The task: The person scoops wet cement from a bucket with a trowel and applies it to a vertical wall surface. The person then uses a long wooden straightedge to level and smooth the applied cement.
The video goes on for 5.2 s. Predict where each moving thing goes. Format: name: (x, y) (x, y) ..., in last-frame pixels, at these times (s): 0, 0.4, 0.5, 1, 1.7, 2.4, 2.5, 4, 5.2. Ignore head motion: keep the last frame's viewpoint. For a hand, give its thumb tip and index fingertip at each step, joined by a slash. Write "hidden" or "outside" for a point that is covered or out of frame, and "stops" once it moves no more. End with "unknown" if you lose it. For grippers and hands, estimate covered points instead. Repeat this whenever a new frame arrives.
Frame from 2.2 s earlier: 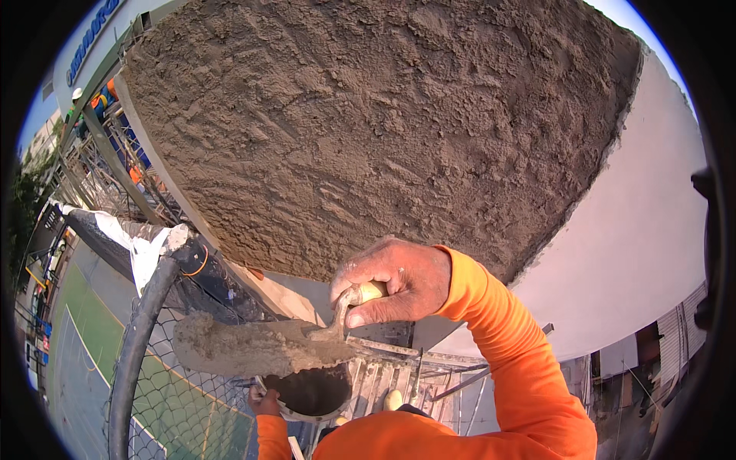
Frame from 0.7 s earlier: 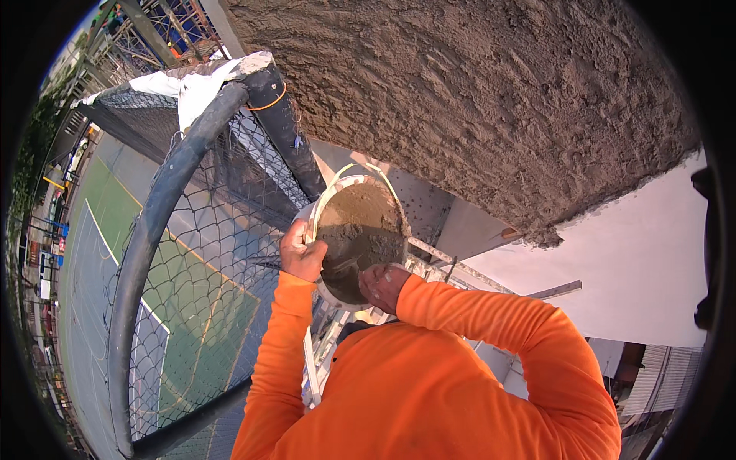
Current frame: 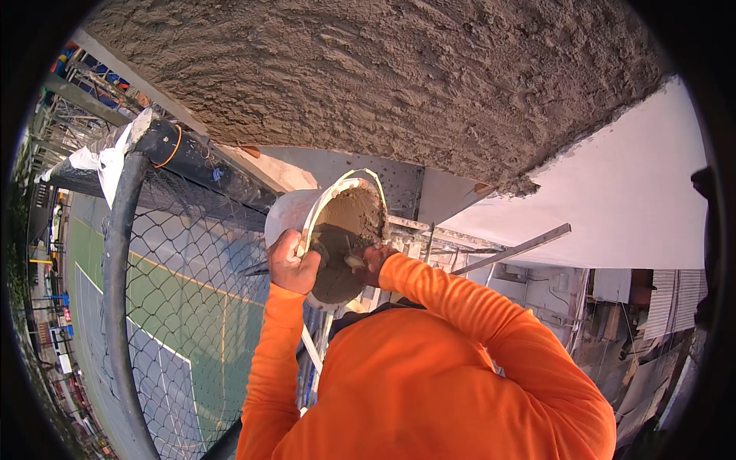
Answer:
steel trowel with wooden handle: (340, 258) (350, 249) (361, 238) (391, 238) (699, 261) (386, 198) (385, 192) hidden hidden
white cement bucket with yellow handle: (333, 239) (361, 225) (367, 218) (380, 208) (317, 217) (352, 203) (354, 202) (348, 192) (298, 203)
left hand: (309, 252)/(301, 250) (327, 238)/(319, 237) (326, 231)/(321, 228) (344, 204)/(335, 201) (285, 217)/(276, 212) (312, 208)/(305, 205) (319, 208)/(311, 204) (313, 193)/(310, 182) (276, 234)/(263, 229)
right hand: (362, 269)/(360, 259) (376, 283)/(371, 262) (389, 275)/(382, 258) (395, 270)/(391, 262) (670, 129)/(690, 173) (391, 255)/(396, 236) (387, 249)/(395, 227) unknown

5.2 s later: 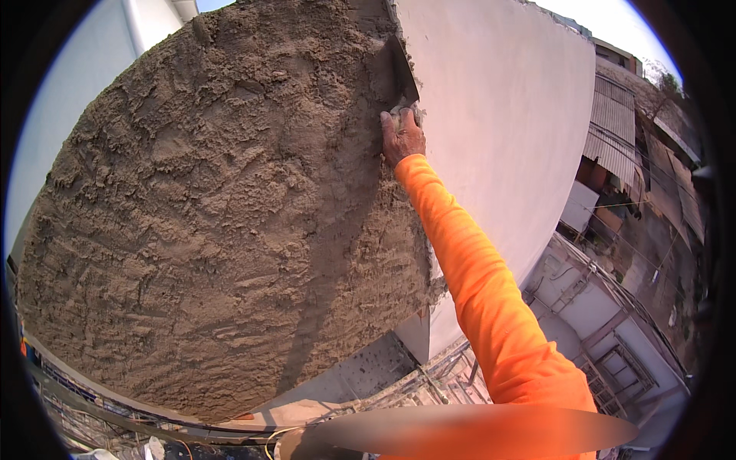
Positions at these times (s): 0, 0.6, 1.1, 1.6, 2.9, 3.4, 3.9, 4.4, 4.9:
steel trowel with wooden handle: (405, 83) (292, 182) (398, 226) (306, 234) (444, 265) (343, 410) (317, 437) (332, 413) (332, 433)
white cement bucket with yellow handle: (301, 443) (311, 444) (308, 450) (319, 433) (315, 445) (306, 425) (318, 430) (320, 422) (320, 419)
left hand: outside outside outside (296, 454)/(288, 450) outside/(287, 459) (283, 450)/(277, 448) (286, 450)/(281, 443) (296, 440)/(289, 442) (294, 435)/(288, 436)
right hand: (384, 114)/(397, 114) (256, 209)/(266, 215) (370, 268)/(363, 253) (320, 262)/(328, 237) (359, 254)/(379, 241) (383, 433)/(375, 415) (351, 439)/(337, 426) (362, 440)/(359, 425) (361, 446)/(364, 440)

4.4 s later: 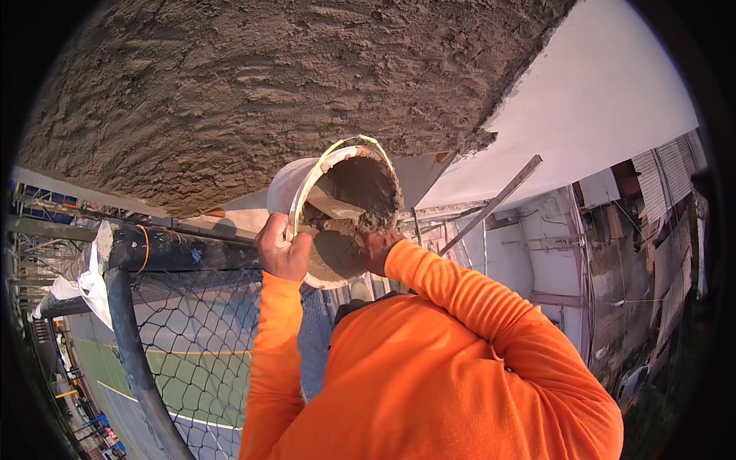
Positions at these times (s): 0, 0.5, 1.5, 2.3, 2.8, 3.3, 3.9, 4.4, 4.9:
steel trowel with wooden handle: (340, 212) (335, 236) (346, 233) (563, 80) (301, 117) (322, 223) (335, 223) (351, 196) (353, 233)
white cement bucket with yellow handle: (339, 212) (336, 210) (331, 212) (315, 228) (291, 242) (324, 209) (328, 200) (349, 202) (346, 207)
left hand: (298, 232)/(288, 232) (295, 225)/(288, 225) (317, 246)/(304, 248) (279, 239)/(271, 239) (258, 258)/(250, 258) (272, 224)/(266, 223) (278, 221)/(274, 215) (317, 218)/(305, 224) (327, 216)/(316, 221)
right hand: (365, 257)/(365, 237) (367, 264)/(368, 258) (338, 262)/(343, 254) (500, 158)/(499, 121) (343, 156)/(345, 118) (364, 279)/(358, 252) (366, 261)/(352, 239) (373, 238)/(371, 213) (358, 250)/(352, 259)

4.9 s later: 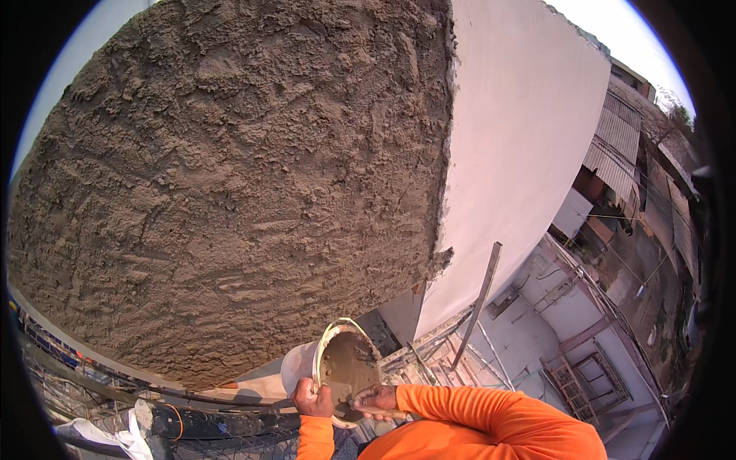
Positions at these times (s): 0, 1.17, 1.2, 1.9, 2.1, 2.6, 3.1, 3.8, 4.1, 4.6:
steel trowel with wooden handle: (348, 391) (397, 385) (407, 383) (471, 403) (467, 399) (485, 410) outside outside outside outside
white cement bucket with yellow handle: (335, 374) (343, 418) (344, 419) (360, 318) hidden hidden hidden hidden hidden hidden
white cement-stained bucket: hidden hidden hidden hidden hidden outside outside outside outside (481, 448)
left hand: (321, 386)/(313, 391) (330, 432)/(325, 434) (333, 435)/(328, 436) (345, 345)/(342, 354) (369, 381)/(361, 383) (354, 405)/(347, 401) (359, 380)/(357, 374) (382, 388)/(383, 384) (449, 457)/(450, 445) (462, 439)/(459, 437)
right hand: (356, 403)/(354, 411) (418, 406)/(413, 392) (427, 406)/(424, 393) (466, 409)/(474, 401) (461, 409)/(467, 405) (476, 423)/(484, 420) outside outside outside outside

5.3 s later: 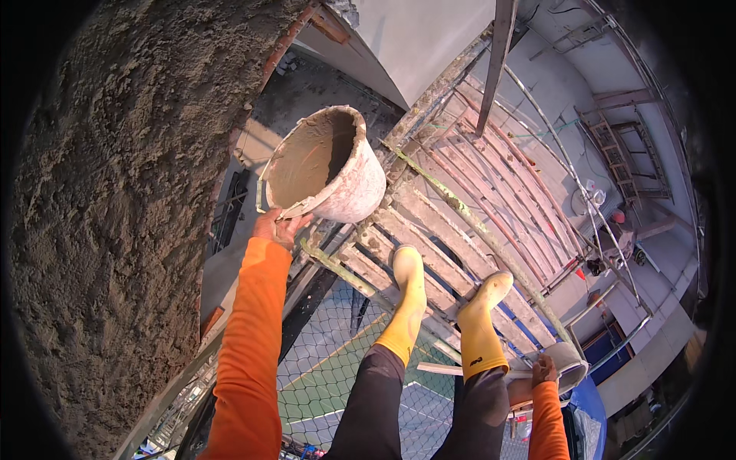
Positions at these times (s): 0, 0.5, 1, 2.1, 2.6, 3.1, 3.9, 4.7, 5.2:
long brown straightedge: (500, 46) (500, 46) (500, 46) (501, 211) (375, 320) (420, 448) (334, 192) (254, 231) (253, 220)
left hand: (276, 202)/(287, 201) (325, 315)/(312, 296) (310, 395)/(303, 382) (524, 243)/(524, 245) unknown
right hand: (535, 364)/(540, 356) (504, 328)/(512, 317) unknown

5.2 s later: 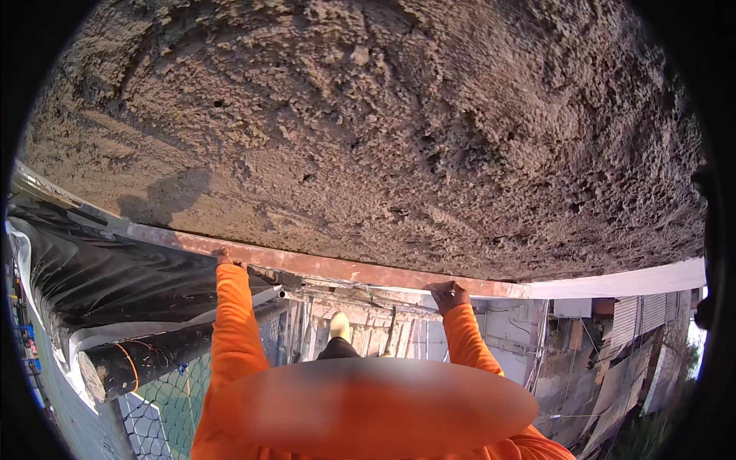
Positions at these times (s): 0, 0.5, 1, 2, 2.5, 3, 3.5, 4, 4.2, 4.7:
long brown straightedge: (333, 270) (358, 274) (408, 259) (499, 181) (439, 222) (543, 136) hidden hidden hidden hidden
left hand: (223, 239)/(229, 241) (214, 236)/(219, 236) (159, 214)/(167, 212) (101, 191)/(84, 168) (110, 180)/(111, 174) (46, 137)/(55, 132) unknown
right hand: (456, 280)/(450, 285) (451, 282)/(446, 284) (508, 277)/(507, 278) (648, 265)/(632, 253) (574, 272)/(568, 267) (689, 262)/(668, 244) unknown

